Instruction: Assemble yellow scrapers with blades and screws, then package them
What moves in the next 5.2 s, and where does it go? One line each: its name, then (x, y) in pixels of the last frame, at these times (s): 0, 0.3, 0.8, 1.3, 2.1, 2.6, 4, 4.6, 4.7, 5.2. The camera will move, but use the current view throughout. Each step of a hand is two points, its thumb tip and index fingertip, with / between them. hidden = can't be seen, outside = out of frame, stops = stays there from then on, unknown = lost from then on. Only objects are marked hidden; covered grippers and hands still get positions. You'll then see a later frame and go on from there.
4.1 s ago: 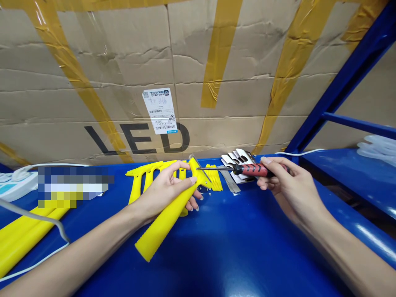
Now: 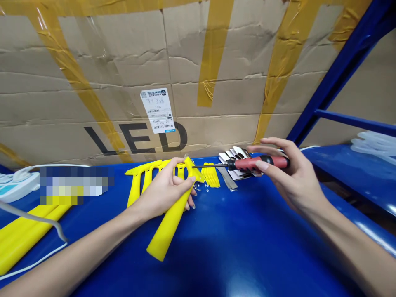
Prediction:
red and black screwdriver: (243, 164) (244, 164) (244, 161) (227, 172) (221, 157) (228, 159) (212, 163) (227, 163) stops
yellow scraper handle: (174, 211) (175, 210) (185, 187) (182, 183) (179, 178) (177, 174) (180, 192) stops
yellow clamp plate: (194, 171) (195, 169) (204, 175) (200, 172) (200, 159) (209, 160) (190, 166) (214, 166) (213, 168) (212, 169)
metal scraper blade: hidden hidden (209, 174) (206, 171) (209, 159) (217, 159) (200, 168) (227, 173) stops
left hand: (198, 176)/(190, 163) (200, 177)/(192, 170) (193, 187)/(200, 177) (190, 182)/(196, 174) unknown
right hand: (256, 161)/(260, 143) (258, 156)/(260, 145) (262, 154)/(261, 153) (218, 178)/(225, 177) (205, 164)/(217, 170) (211, 163)/(224, 170) (196, 173)/(208, 177) (230, 176)/(236, 176) (230, 176)/(235, 176) (227, 173)/(236, 174)

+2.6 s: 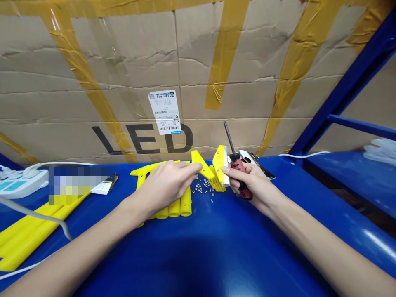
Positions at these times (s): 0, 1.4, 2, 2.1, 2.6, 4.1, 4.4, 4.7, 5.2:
red and black screwdriver: (237, 165) (220, 168) (234, 167) (234, 168) (233, 165) (215, 187) (236, 203) (231, 200) (238, 188)
yellow scraper handle: (183, 177) (186, 198) stops
yellow clamp plate: (219, 166) (199, 171) (221, 171) (220, 172) (219, 174) (212, 178) stops
metal scraper blade: (226, 165) (208, 173) (233, 177) (234, 178) (234, 179) hidden (227, 177) stops
left hand: (194, 174)/(200, 172) (202, 168)/(200, 161) (224, 171)/(221, 167) (224, 172)/(220, 167) (222, 173)/(212, 166) (188, 206)/(183, 196) (182, 214)/(182, 199) (190, 212)/(190, 196) (203, 183)/(204, 182)
right hand: (219, 169)/(232, 176) (204, 178)/(215, 182) (236, 180)/(243, 182) (236, 180)/(242, 181) (234, 177)/(243, 179) (210, 192)/(212, 182) (236, 215)/(229, 198) (232, 210)/(225, 196) (237, 198)/(231, 186)

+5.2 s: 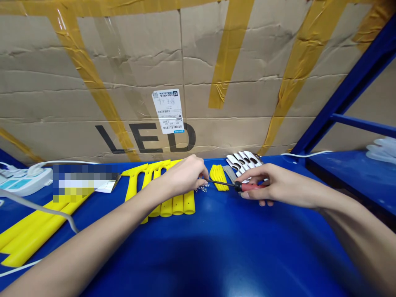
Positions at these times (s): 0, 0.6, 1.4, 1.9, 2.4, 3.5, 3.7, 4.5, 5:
red and black screwdriver: (241, 186) (246, 183) (133, 194) (133, 193) (148, 186) (248, 166) (264, 161) (312, 160) (349, 146)
yellow scraper with blade: (32, 221) (32, 221) outside (47, 232) (24, 184) (212, 184) (230, 178) (285, 173) (310, 130)
black and white packaging card: (89, 180) (89, 180) (98, 181) (109, 181) (107, 150) (222, 185) (208, 174) (211, 163) (252, 152)
left hand: (206, 182)/(207, 181) (198, 177)/(203, 171) (89, 201)/(87, 180) (87, 206)/(85, 193) (72, 176)/(74, 171) (213, 207)/(232, 165) (202, 191)/(214, 156) (218, 183)/(221, 154) (270, 169)/(262, 140)
right hand: (240, 196)/(234, 184) (242, 192)/(239, 181) (119, 187)/(130, 187) (116, 188)/(132, 188) (133, 181)/(146, 181) (227, 172)/(239, 180) (240, 166)/(260, 179) (291, 161)/(306, 172) (323, 135)/(328, 150)

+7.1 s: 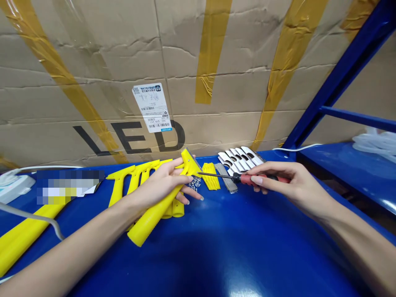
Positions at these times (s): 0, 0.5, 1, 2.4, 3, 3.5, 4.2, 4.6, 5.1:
red and black screwdriver: (245, 178) (243, 180) (240, 185) (246, 171) (241, 173) (243, 173) (240, 169) (240, 172) (256, 162)
yellow scraper with blade: (163, 204) (160, 205) (165, 216) (169, 214) (168, 212) (168, 217) (166, 214) (166, 215) (182, 193)
left hand: (198, 178)/(197, 163) (195, 178)/(188, 161) (198, 176)/(194, 170) (195, 174)/(185, 164) (195, 173)/(185, 155) (197, 176)/(189, 164) (193, 173)/(190, 163) (195, 175)/(189, 165) (196, 192)/(207, 190)
right hand: (251, 178)/(245, 175) (249, 180)/(243, 176) (247, 166)/(246, 182) (264, 164)/(267, 151) (262, 161)/(258, 156) (264, 159)/(257, 159) (256, 169)/(258, 153) (251, 168)/(255, 158) (269, 154)/(272, 155)

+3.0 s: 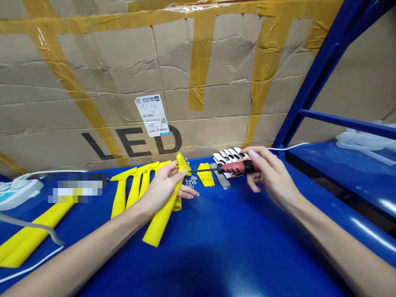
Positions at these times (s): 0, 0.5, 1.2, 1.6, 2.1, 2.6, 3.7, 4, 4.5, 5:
red and black screwdriver: (229, 167) (231, 168) (228, 165) (229, 167) (241, 158) (241, 162) (232, 166) (231, 165) (230, 164) (231, 168)
yellow scraper with blade: (167, 205) (168, 209) (165, 206) (165, 208) (179, 187) (165, 201) (168, 210) stops
left hand: (190, 170)/(181, 155) (192, 172)/(186, 163) (189, 170)/(186, 162) (190, 172)/(186, 164) (191, 185)/(201, 184) (191, 168)/(184, 159) (193, 175)/(186, 168) stops
right hand: (244, 156)/(243, 153) (247, 155)/(242, 155) (240, 163)/(243, 150) (237, 163)/(241, 155) (251, 150)/(255, 152) (251, 151)/(257, 153) (249, 156)/(242, 155) (248, 157)/(244, 148) (248, 158)/(248, 147) (248, 157)/(245, 154)

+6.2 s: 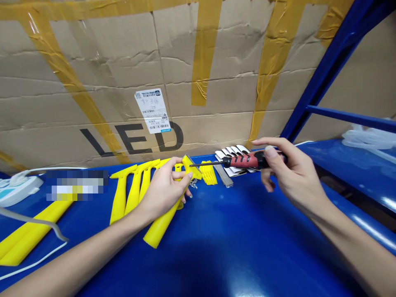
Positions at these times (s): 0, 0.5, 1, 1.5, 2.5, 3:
red and black screwdriver: (236, 161) (234, 160) (240, 163) (248, 166) (241, 162) (218, 162)
yellow scraper with blade: (171, 208) (171, 208) (171, 206) (178, 180) (176, 176) (177, 175)
left hand: (195, 173)/(188, 164) (195, 173)/(188, 165) (197, 174)/(192, 169) (188, 180)/(198, 177) (179, 177)/(196, 171) (181, 178)/(200, 173)
right hand: (261, 151)/(254, 145) (257, 154)/(252, 149) (257, 154)/(258, 143) (260, 150)/(266, 154) (240, 170)/(235, 158) (203, 161)/(211, 168)

